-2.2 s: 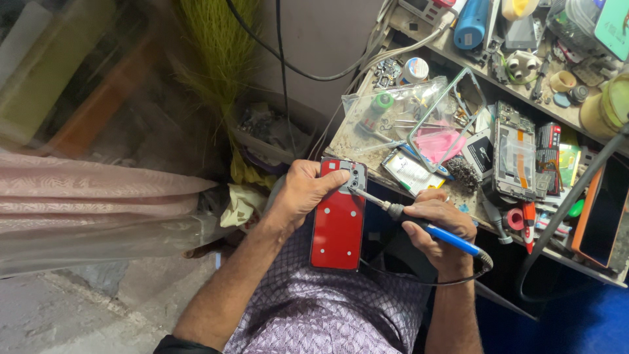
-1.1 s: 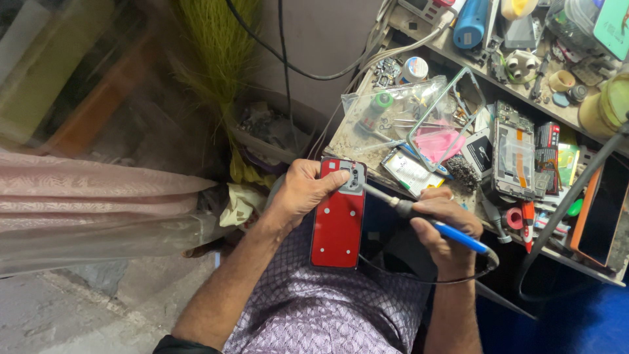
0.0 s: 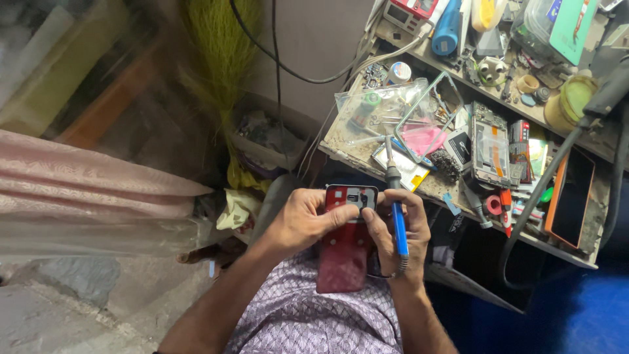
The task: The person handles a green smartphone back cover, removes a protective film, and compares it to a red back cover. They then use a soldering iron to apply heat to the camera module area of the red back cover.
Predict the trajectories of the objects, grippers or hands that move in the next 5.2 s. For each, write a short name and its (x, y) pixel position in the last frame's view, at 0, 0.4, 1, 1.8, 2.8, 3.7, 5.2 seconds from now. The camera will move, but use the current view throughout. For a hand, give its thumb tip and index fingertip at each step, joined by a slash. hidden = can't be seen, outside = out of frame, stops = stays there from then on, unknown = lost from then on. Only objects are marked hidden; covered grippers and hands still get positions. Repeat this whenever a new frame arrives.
red phone back cover: (346, 238) (343, 238) (342, 236) (342, 186) (342, 186) (342, 186) (346, 227)
blue-handled soldering iron: (396, 202) (392, 203) (393, 201) (414, 200) (410, 198) (412, 198) (425, 195)
left hand: (351, 212)/(356, 214) (349, 215)/(350, 216) (341, 206)/(347, 213) (345, 157)/(349, 167) (344, 155)/(348, 166) (344, 155)/(349, 165) (347, 197)/(351, 208)
right hand: (367, 213)/(386, 193) (363, 214)/(381, 194) (370, 211)/(383, 192) (410, 201)/(408, 188) (403, 199)/(402, 186) (410, 199)/(407, 186) (390, 209)/(413, 193)

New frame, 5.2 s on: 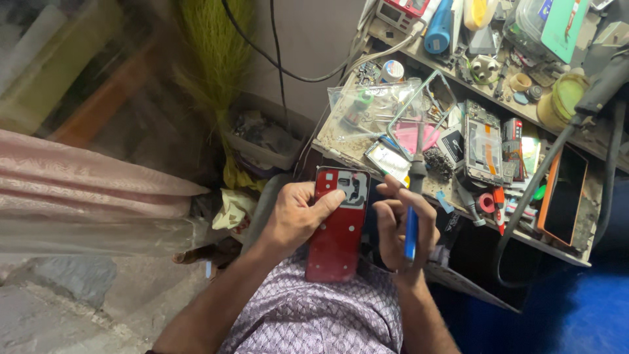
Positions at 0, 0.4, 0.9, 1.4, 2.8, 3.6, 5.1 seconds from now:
red phone back cover: (337, 224) (334, 237) (333, 241) (333, 242) (332, 244) (336, 238) (341, 241)
blue-handled soldering iron: (415, 192) (399, 193) (397, 197) (409, 199) (403, 203) (394, 209) (402, 212)
left hand: (338, 195)/(343, 205) (338, 207)/(342, 210) (336, 211)/(342, 212) (325, 202)/(334, 217) (331, 211)/(340, 215) (332, 216)/(340, 206) (313, 223)/(331, 216)
right hand: (381, 206)/(403, 189) (365, 209)/(391, 187) (367, 211)/(385, 194) (383, 211)/(398, 197) (376, 217)/(391, 203) (360, 227)/(382, 208) (365, 229)/(388, 211)

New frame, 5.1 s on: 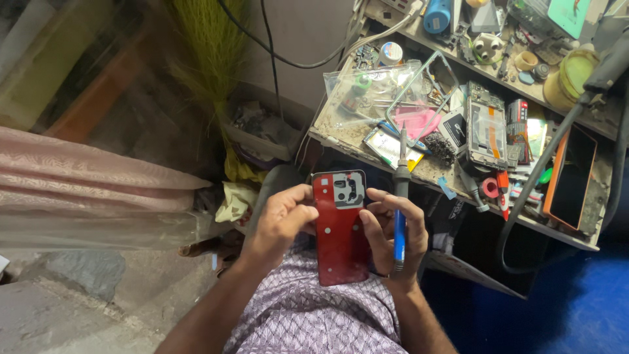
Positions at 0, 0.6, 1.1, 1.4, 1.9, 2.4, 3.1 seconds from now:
red phone back cover: (341, 228) (349, 227) (365, 200) (400, 138) (397, 111) (416, 119) (416, 119)
blue-handled soldering iron: (401, 197) (413, 201) (461, 216) (498, 237) (499, 241) (468, 227) (304, 191)
left hand: (311, 209)/(330, 202) (329, 198)/(346, 200) (365, 168)/(363, 173) (409, 96)/(404, 114) (415, 76)/(406, 61) (402, 130)/(401, 114) (291, 220)/(276, 193)
right hand: (364, 215)/(387, 196) (375, 217)/(400, 200) (418, 225)/(448, 215) (452, 237)/(486, 232) (456, 241)/(487, 235) (442, 231)/(456, 215) (298, 215)/(295, 176)

